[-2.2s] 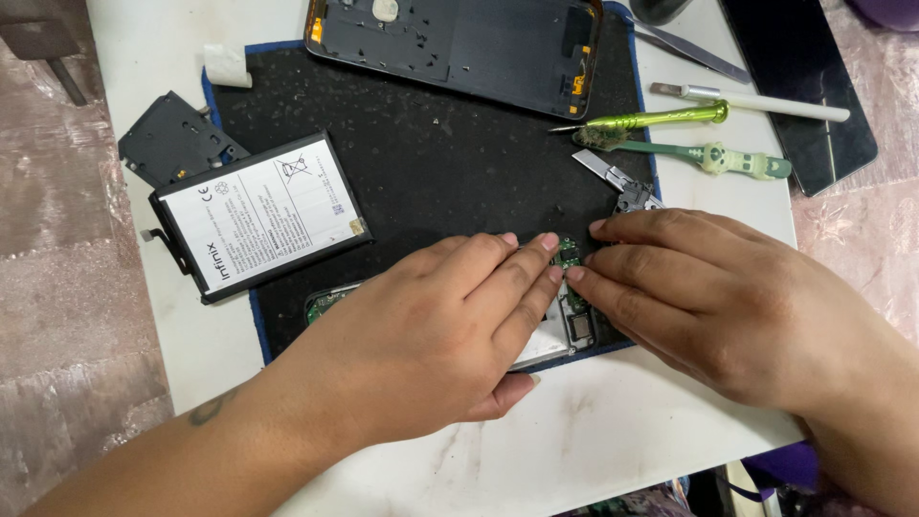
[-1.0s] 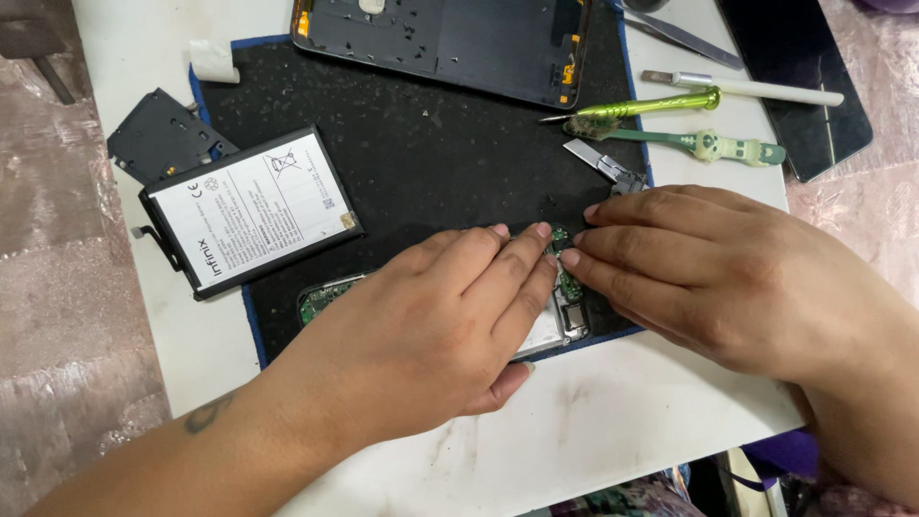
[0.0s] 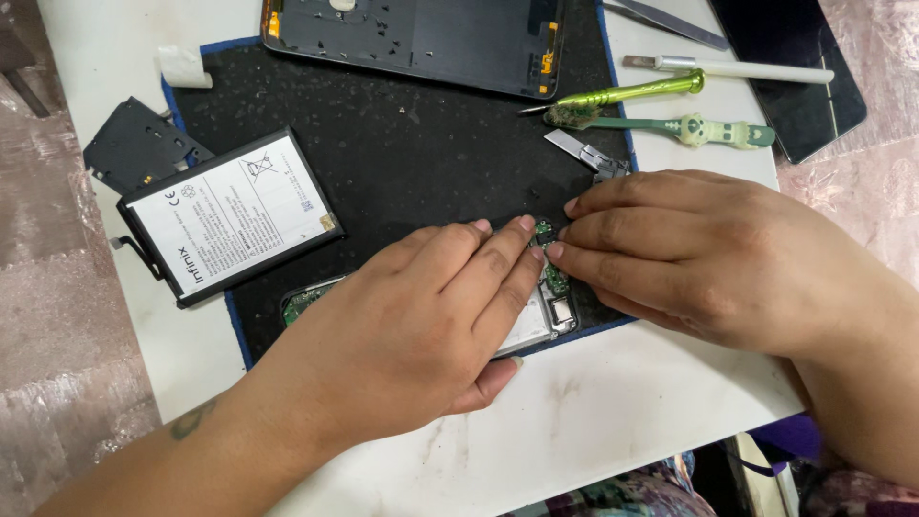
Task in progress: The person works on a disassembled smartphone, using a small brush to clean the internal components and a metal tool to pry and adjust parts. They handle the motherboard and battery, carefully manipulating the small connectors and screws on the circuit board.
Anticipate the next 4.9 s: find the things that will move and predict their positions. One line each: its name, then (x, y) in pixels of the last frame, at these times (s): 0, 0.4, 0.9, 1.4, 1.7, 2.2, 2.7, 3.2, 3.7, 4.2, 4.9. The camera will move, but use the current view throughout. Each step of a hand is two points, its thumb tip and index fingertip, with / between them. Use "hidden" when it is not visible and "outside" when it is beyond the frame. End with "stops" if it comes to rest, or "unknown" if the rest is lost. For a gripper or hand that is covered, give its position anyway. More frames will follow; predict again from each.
right hand: (614, 296)/(564, 252) (595, 284)/(566, 249) (609, 295)/(563, 250) (597, 284)/(568, 245) (622, 295)/(570, 245) (611, 292)/(564, 247) (600, 291)/(568, 253) (613, 297)/(568, 252) (596, 263)/(577, 235) (605, 265)/(580, 238) (606, 276)/(565, 246)

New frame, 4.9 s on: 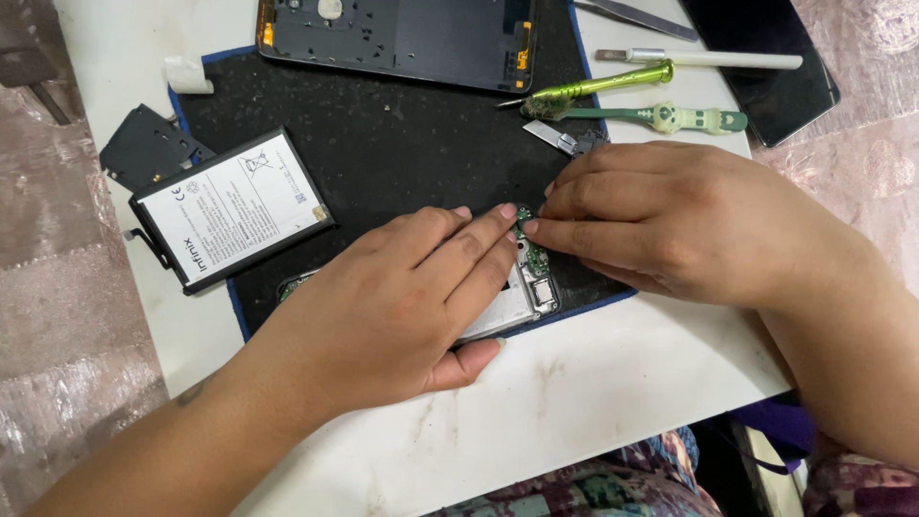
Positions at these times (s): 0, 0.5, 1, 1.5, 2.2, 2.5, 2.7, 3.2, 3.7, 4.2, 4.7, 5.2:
right hand: (582, 258)/(538, 229) (590, 261)/(546, 234) (594, 257)/(542, 232) (599, 255)/(547, 236) (589, 250)/(549, 228) (596, 250)/(552, 225) (596, 252)/(552, 227) (586, 250)/(553, 230) (588, 254)/(553, 232) (598, 255)/(555, 231) stops

